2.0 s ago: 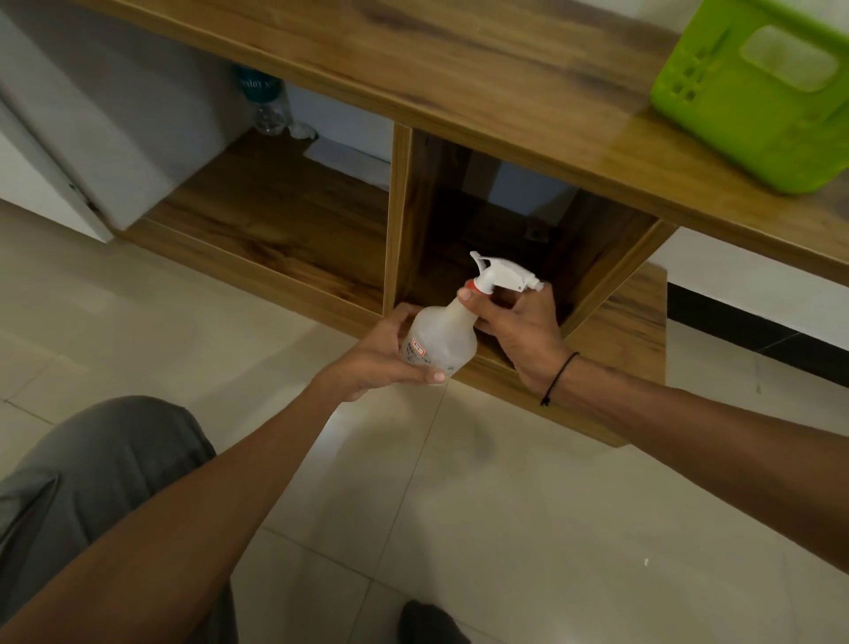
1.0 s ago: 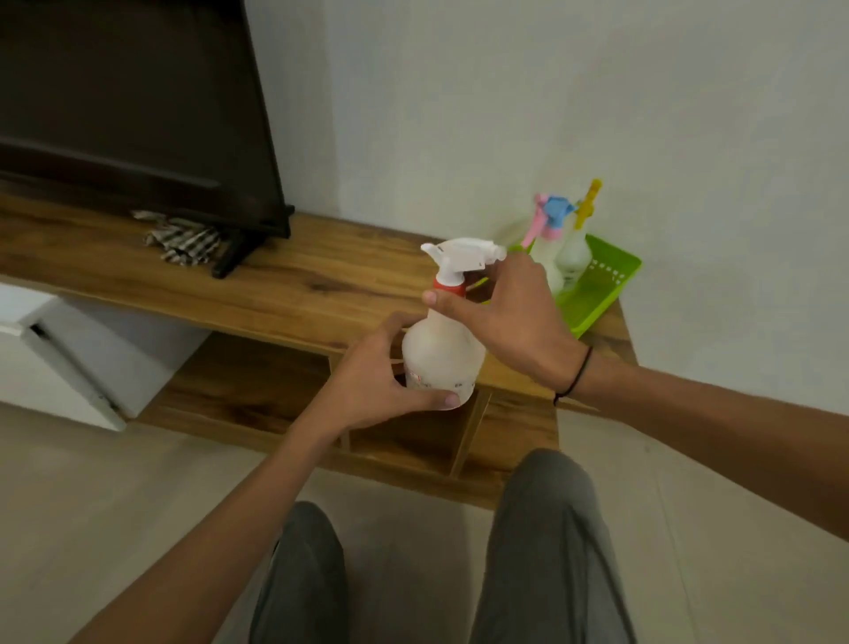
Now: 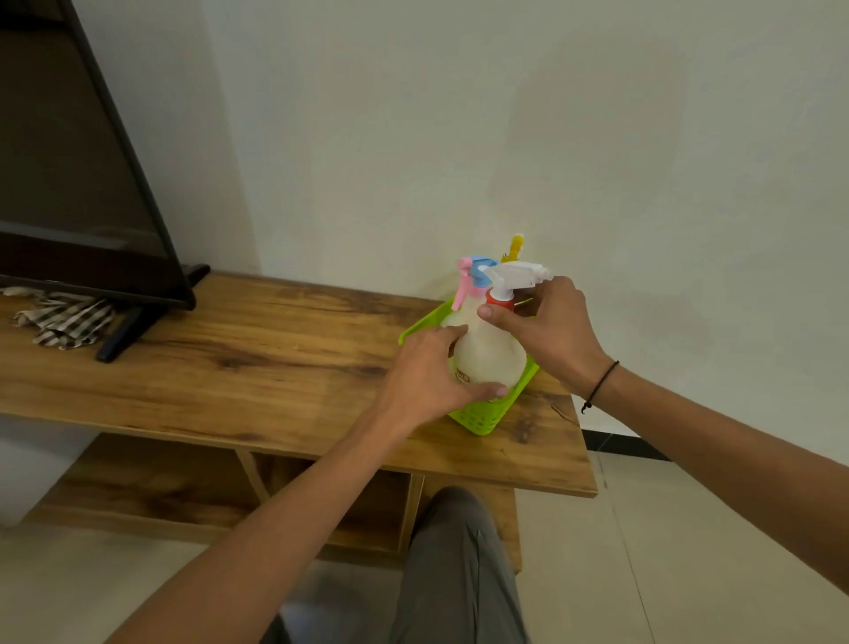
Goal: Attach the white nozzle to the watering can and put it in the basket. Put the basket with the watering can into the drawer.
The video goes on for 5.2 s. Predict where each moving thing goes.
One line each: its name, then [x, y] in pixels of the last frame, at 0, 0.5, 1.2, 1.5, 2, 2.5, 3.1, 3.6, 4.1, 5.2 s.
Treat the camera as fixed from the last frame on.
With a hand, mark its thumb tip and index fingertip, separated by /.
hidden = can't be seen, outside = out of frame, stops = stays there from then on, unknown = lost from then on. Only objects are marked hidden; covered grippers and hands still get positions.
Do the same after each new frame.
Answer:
spray bottle with white nozzle and red collar: [492, 340] [485, 358] [483, 359] [483, 359] [479, 360] [320, 365] outside outside outside outside
green plastic basket: [480, 378] [480, 378] [480, 378] [480, 366] [480, 365] [362, 366] outside outside outside outside
spray bottle with blue and pink nozzle: [468, 299] [468, 299] [468, 299] [468, 299] [461, 316] [344, 316] outside outside outside outside
spray bottle with yellow and white nozzle: [512, 252] [512, 252] [512, 252] [512, 252] [507, 296] [391, 295] outside outside outside outside
left hand: [509, 390]/[468, 331] [500, 383]/[470, 358] [452, 367]/[389, 336] [449, 365]/[407, 348] [434, 360]/[419, 340] [271, 368]/[277, 369] outside outside outside outside
right hand: [479, 306]/[494, 294] [470, 338]/[484, 314] [548, 362]/[518, 324] [540, 324]/[535, 295] [549, 316]/[540, 297] [454, 316]/[441, 309] [66, 393]/[47, 400] outside [36, 578]/[34, 579] [12, 533]/outside

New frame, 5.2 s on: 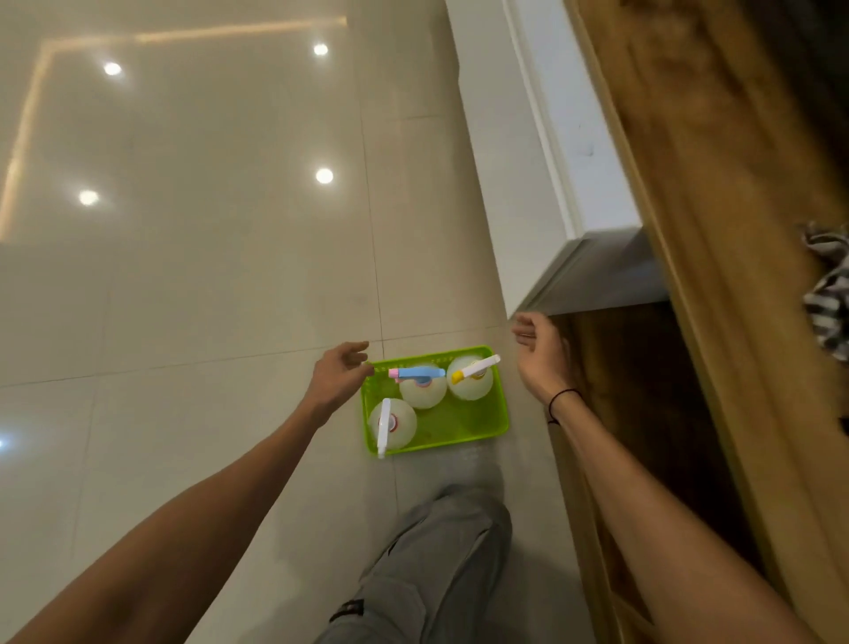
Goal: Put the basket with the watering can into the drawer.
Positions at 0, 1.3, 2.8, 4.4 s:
spray bottle with white nozzle and red collar: [391, 424] [391, 424] [391, 424] [377, 396]
green plastic basket: [435, 402] [435, 402] [435, 402] [455, 391]
white drawer: [511, 166] [479, 56] [404, 101] [404, 101]
spray bottle with blue and pink nozzle: [422, 384] [422, 384] [422, 384] [446, 350]
spray bottle with yellow and white nozzle: [470, 377] [470, 377] [470, 377] [528, 368]
left hand: [369, 368]/[366, 347] [476, 197]/[436, 186] [338, 368]/[346, 368] [352, 291]/[364, 327]
right hand: [533, 355]/[520, 325] [476, 304]/[461, 290] [495, 302]/[496, 327] [584, 326]/[547, 360]

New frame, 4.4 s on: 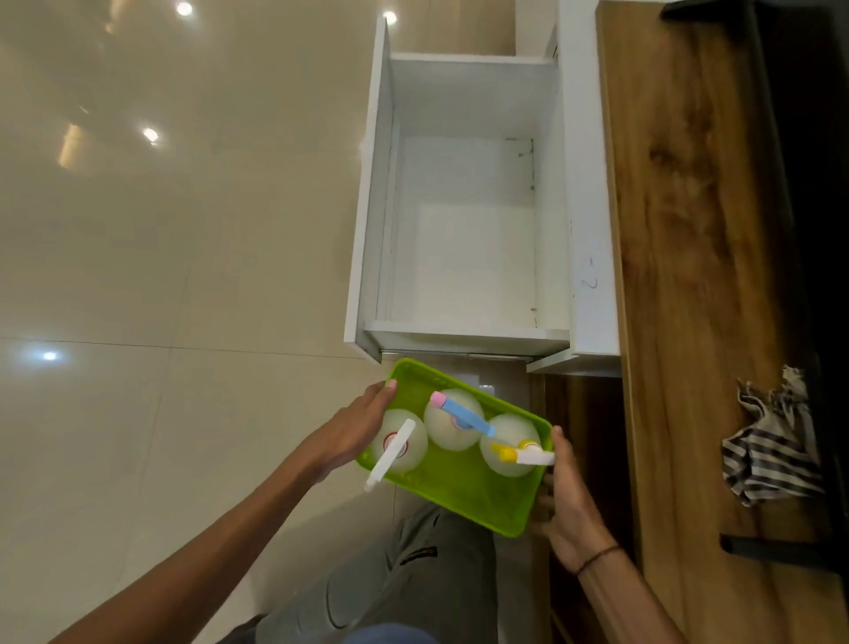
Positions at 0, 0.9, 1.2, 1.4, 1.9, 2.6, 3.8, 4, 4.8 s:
spray bottle with white nozzle and red collar: [398, 442] [452, 140] [447, 129] [440, 161] [444, 199] [443, 195] [521, 201] [538, 199] hidden
green plastic basket: [455, 449] [477, 218] [465, 194] [458, 214] [456, 241] [457, 237] [531, 241] [539, 236] hidden
white drawer: [458, 212] [458, 212] [458, 212] [458, 212] [458, 212] [458, 212] [510, 212] [520, 212] [542, 216]
spray bottle with blue and pink nozzle: [454, 418] [504, 193] [488, 175] [476, 196] [473, 226] [473, 224] [547, 232] hidden hidden
spray bottle with yellow and white nozzle: [511, 446] [500, 274] [480, 239] [475, 251] [469, 270] [470, 265] [549, 274] hidden hidden
left hand: [394, 374]/[396, 384] [530, 60]/[511, 72] [497, 83]/[487, 86] [493, 112]/[472, 139] [491, 162]/[465, 177] [409, 134]/[407, 130] [465, 184]/[457, 166] [487, 183]/[476, 165] [551, 195]/[541, 176]
right hand: [556, 429]/[527, 440] [515, 266]/[487, 277] [491, 217]/[473, 240] [487, 233]/[467, 248] [503, 260]/[478, 283] [498, 266]/[472, 285] [446, 272]/[489, 228] [461, 268]/[529, 210] [529, 285]/[589, 250]

